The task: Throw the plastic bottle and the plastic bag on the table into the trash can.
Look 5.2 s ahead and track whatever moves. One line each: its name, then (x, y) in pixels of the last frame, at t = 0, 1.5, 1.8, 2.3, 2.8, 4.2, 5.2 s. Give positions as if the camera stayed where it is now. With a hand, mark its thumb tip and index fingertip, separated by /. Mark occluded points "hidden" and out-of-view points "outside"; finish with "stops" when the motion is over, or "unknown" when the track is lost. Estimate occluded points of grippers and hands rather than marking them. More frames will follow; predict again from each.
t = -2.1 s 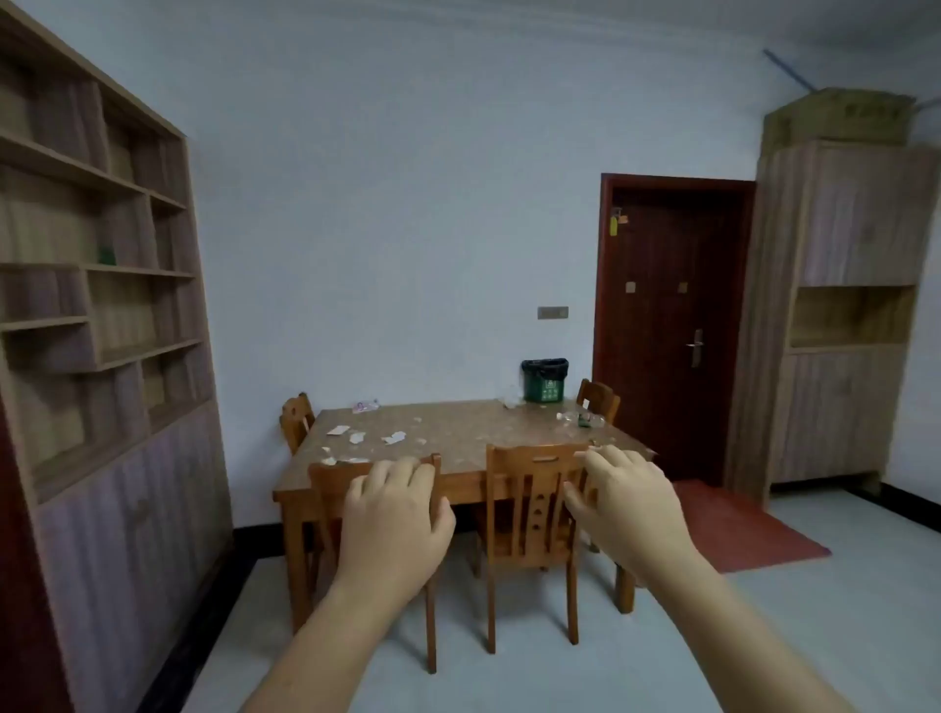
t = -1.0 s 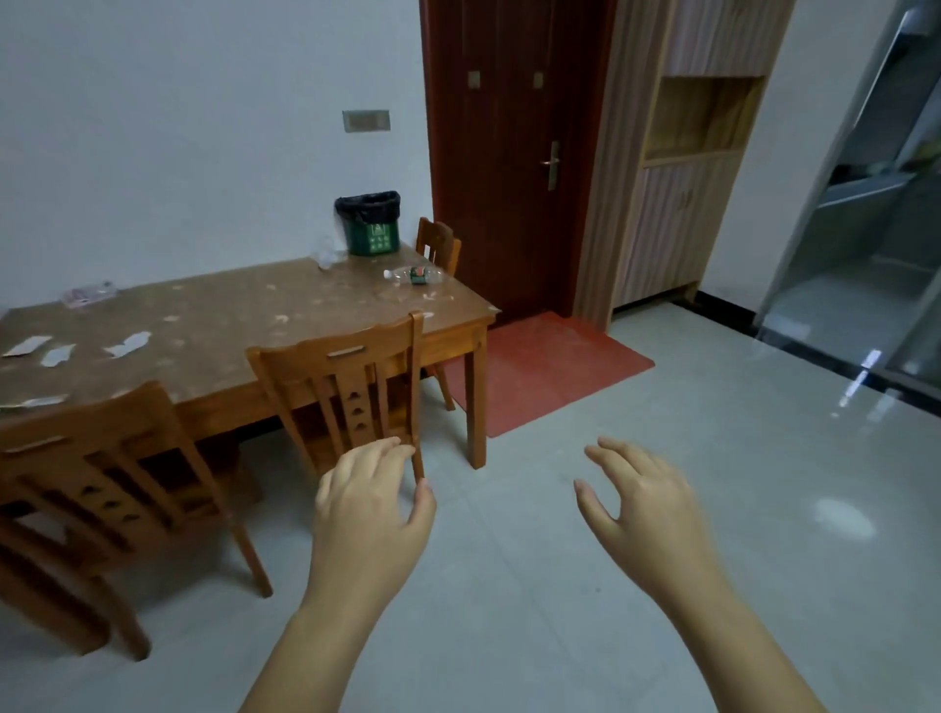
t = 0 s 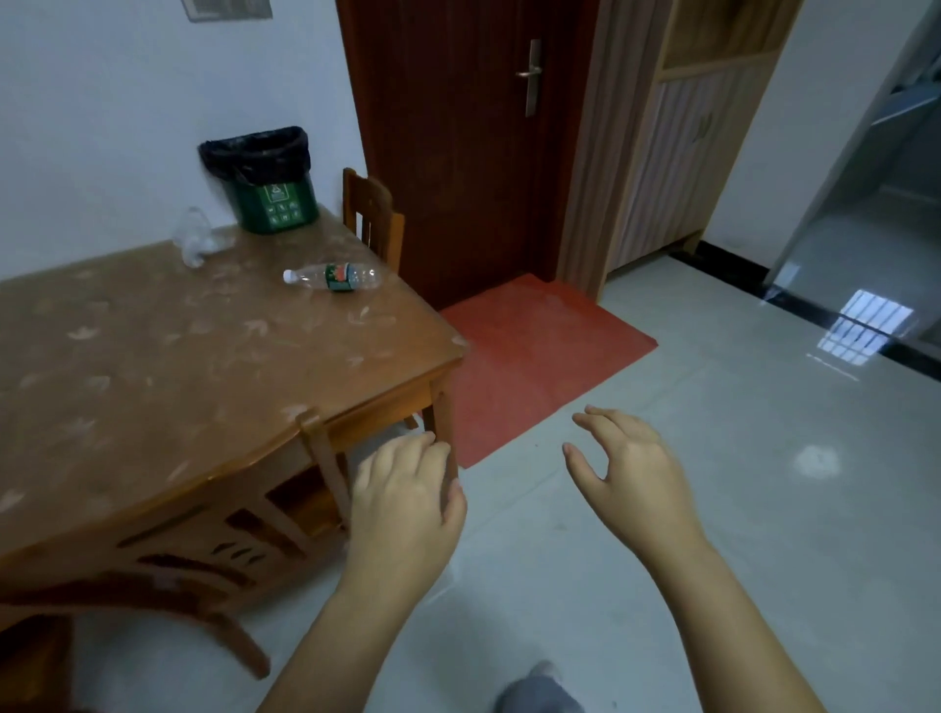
clear plastic bottle with green label: (334, 276) (334, 276) (334, 276) (336, 277) (336, 279) (211, 243) (252, 197)
crumpled translucent plastic bag: (197, 238) (197, 238) (197, 238) (197, 238) (197, 238) (197, 245) (278, 192)
left hand: (452, 489)/(444, 463) (423, 221)/(409, 220) (403, 222)/(385, 234) (376, 262)/(353, 277) (371, 262)/(353, 279) (246, 226)/(231, 236) (294, 183)/(274, 191)
right hand: (572, 452)/(580, 424) (456, 177)/(445, 182) (419, 179)/(407, 178) (357, 202)/(345, 207) (351, 219)/(337, 223) (213, 249)/(202, 246) (286, 185)/(285, 184)

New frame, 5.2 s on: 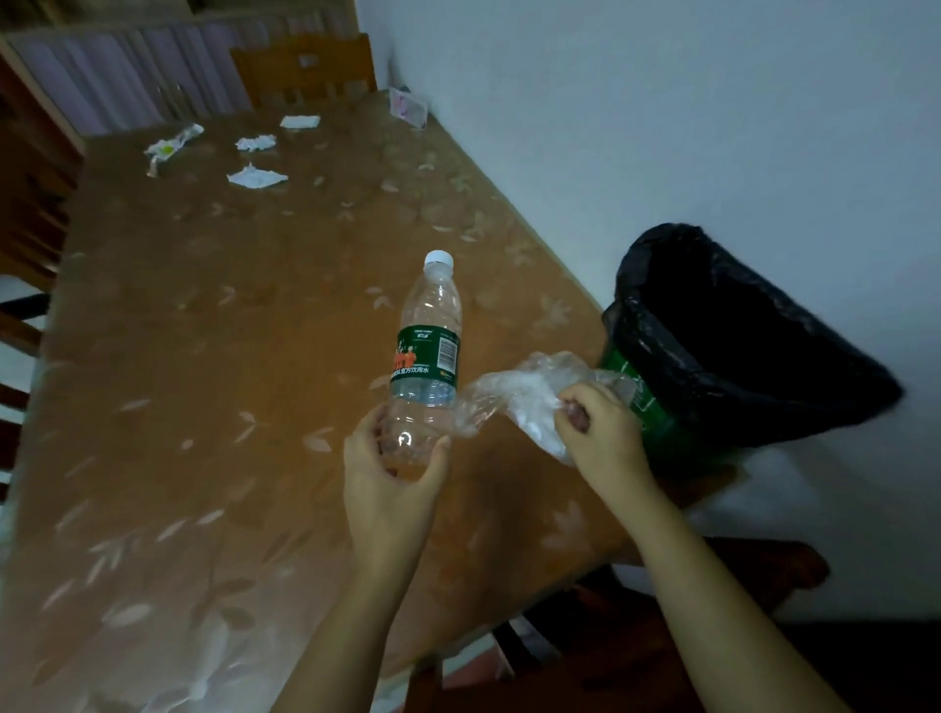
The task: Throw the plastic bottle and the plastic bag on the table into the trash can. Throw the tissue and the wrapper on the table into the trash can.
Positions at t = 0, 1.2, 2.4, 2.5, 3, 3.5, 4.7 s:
clear plastic bottle with green label: (426, 360) (643, 290) hidden hidden hidden hidden hidden
left hand: (446, 438)/(389, 400) (641, 358)/(595, 293) (578, 421)/(556, 386) (519, 454)/(500, 419) outside/(253, 682) outside outside
right hand: (560, 410)/(558, 408) (786, 353)/(800, 325) (731, 429)/(752, 394) (679, 457)/(694, 421) (415, 655)/(425, 588) outside outside

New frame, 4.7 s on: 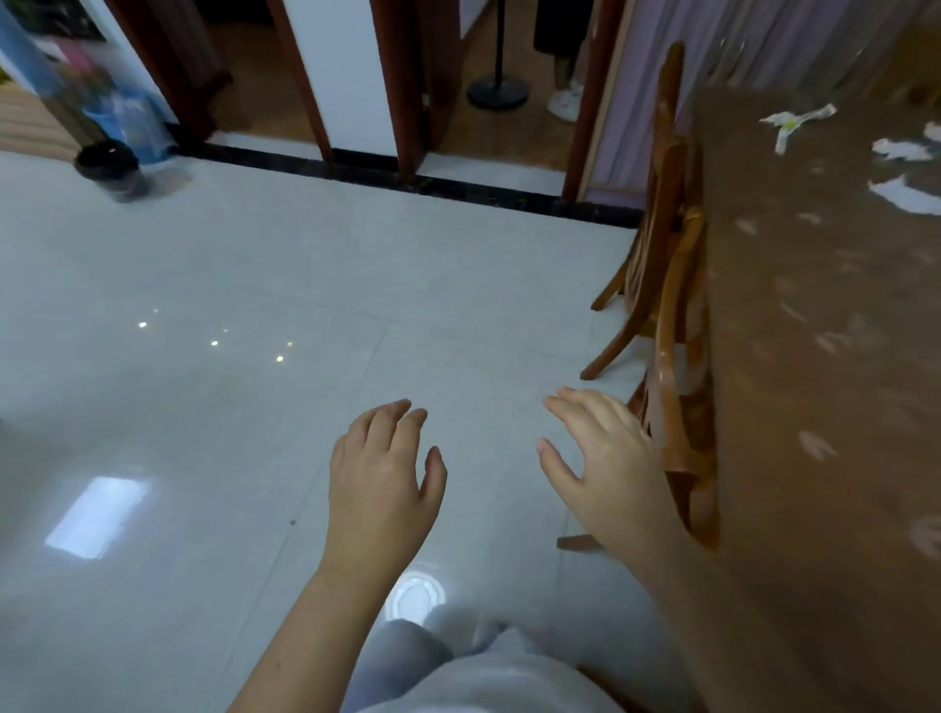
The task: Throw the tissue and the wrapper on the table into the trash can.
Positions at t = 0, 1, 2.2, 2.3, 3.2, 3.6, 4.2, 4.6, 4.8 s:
small crumpled white tissue: (776, 119) (776, 119) (776, 119) (776, 119) (781, 119) (773, 113) (769, 60) (765, 40) (753, 35)
long white and yellow wrapper: (794, 122) (794, 122) (794, 122) (794, 122) (792, 122) (790, 125) (767, 112) (775, 56) (757, 39)
left hand: (428, 446)/(417, 424) (517, 100)/(519, 109) (742, 31)/(751, 34) (754, 41)/(762, 47) (782, 115)/(784, 124) (770, 111)/(771, 111) (766, 64)/(769, 56) (765, 43)/(767, 40) (753, 39)/(755, 34)
right hand: (545, 434)/(549, 405) (568, 114)/(587, 103) (759, 76)/(784, 66) (772, 77)/(792, 76) (785, 130)/(794, 133) (781, 134)/(788, 137) (755, 121)/(754, 122) (758, 70)/(760, 67) (737, 55)/(740, 51)

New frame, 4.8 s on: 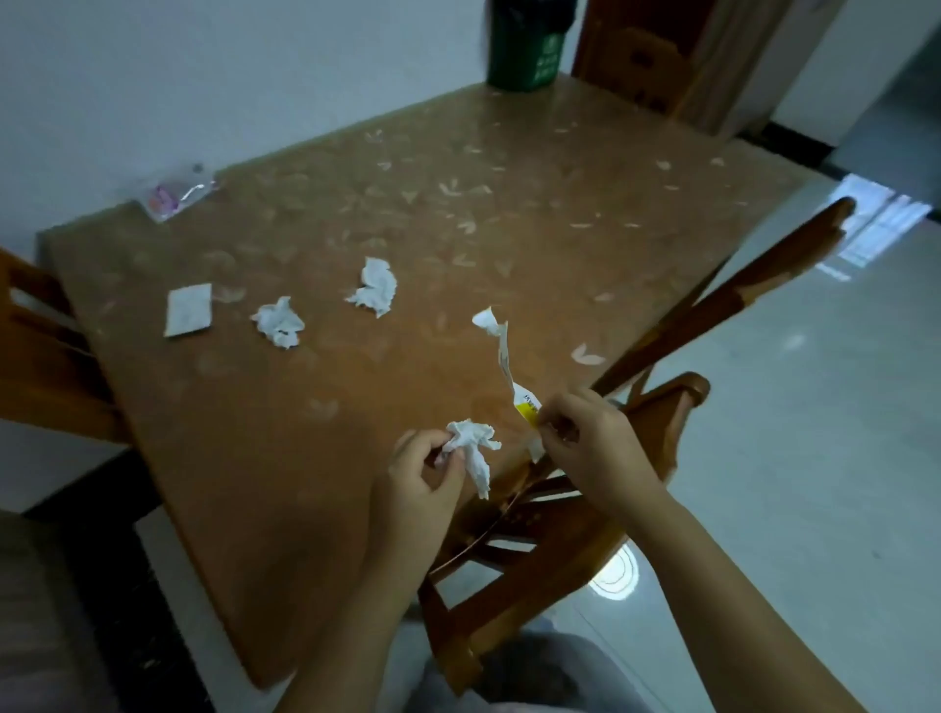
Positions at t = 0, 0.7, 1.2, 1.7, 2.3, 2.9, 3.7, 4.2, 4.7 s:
small crumpled white tissue: (470, 447) outside outside outside outside outside (824, 17) (734, 2) outside
long white and yellow wrapper: (525, 404) outside outside outside outside outside (819, 12) (718, 2) outside
left hand: (460, 451)/(463, 448) outside outside outside outside outside (817, 23)/(827, 15) (730, 7)/(737, 1) outside
right hand: (544, 425)/(537, 425) outside outside outside outside outside (838, 8)/(840, 3) outside outside

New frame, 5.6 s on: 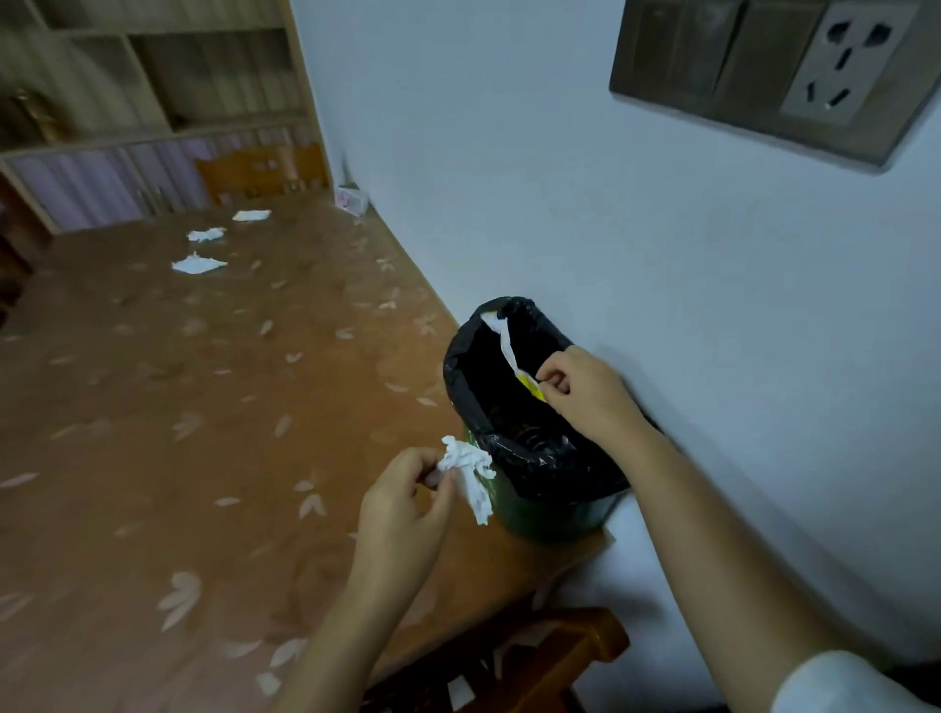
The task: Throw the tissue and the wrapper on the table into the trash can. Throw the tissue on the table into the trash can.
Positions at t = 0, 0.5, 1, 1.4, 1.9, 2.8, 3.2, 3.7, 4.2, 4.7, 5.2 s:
small crumpled white tissue: (469, 469) (524, 412) hidden hidden hidden hidden hidden hidden hidden hidden hidden
long white and yellow wrapper: (528, 382) (576, 429) (576, 429) (576, 429) hidden hidden hidden hidden hidden hidden hidden
left hand: (453, 472)/(461, 475) (513, 406)/(513, 409) (487, 417)/(475, 399) (271, 569)/(264, 551) outside unknown
right hand: (545, 382)/(538, 380) (606, 419)/(605, 388) (589, 453)/(585, 421) (361, 514)/(356, 477) outside outside outside outside outside outside outside

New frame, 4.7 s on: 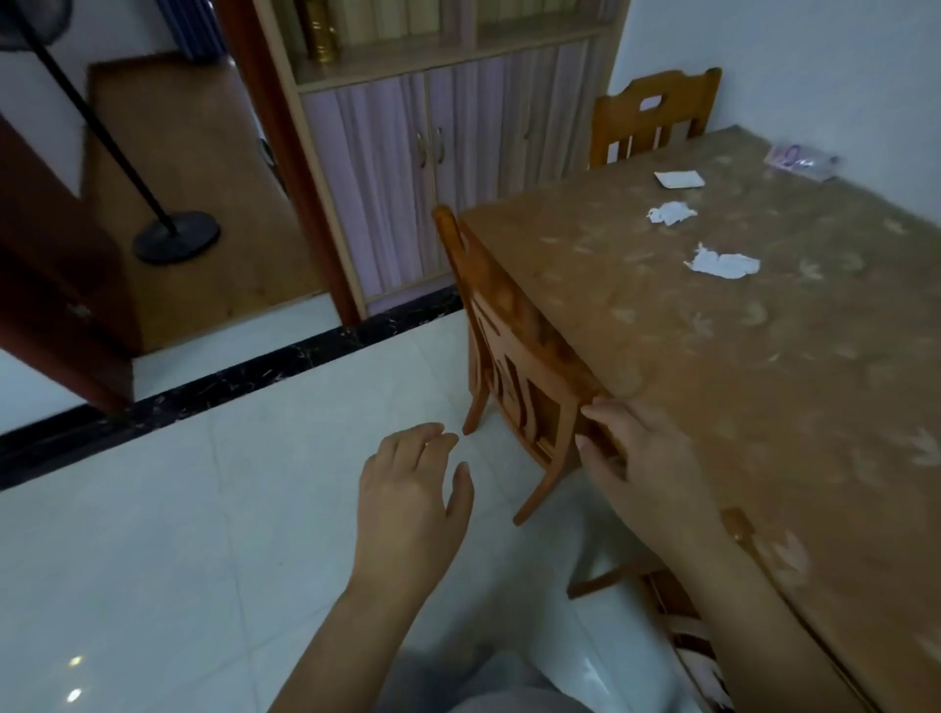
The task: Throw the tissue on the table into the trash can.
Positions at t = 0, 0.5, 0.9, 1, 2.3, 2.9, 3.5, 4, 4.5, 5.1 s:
crumpled white tissue: (670, 213) (670, 213) (670, 213) (670, 213) (674, 210) (664, 222) (624, 217) (599, 221) (579, 220) (600, 388)
large crumpled white tissue: (723, 263) (723, 263) (723, 263) (723, 263) (723, 261) (721, 272) (679, 288) (628, 312) (604, 292) (570, 531)
left hand: (459, 462)/(451, 443) (436, 253)/(437, 253) (471, 174)/(478, 181) (493, 166)/(498, 174) (662, 219)/(668, 208) (652, 226)/(654, 226) (614, 218)/(615, 221) (585, 223)/(590, 221) (568, 209)/(567, 221) (591, 367)/(594, 381)
right hand: (584, 443)/(587, 415) (521, 252)/(529, 239) (552, 219)/(563, 205) (570, 212)/(582, 200) (708, 250)/(719, 245) (704, 253)/(722, 251) (658, 272)/(661, 272) (615, 291)/(617, 293) (586, 272)/(591, 263) (555, 489)/(554, 491)

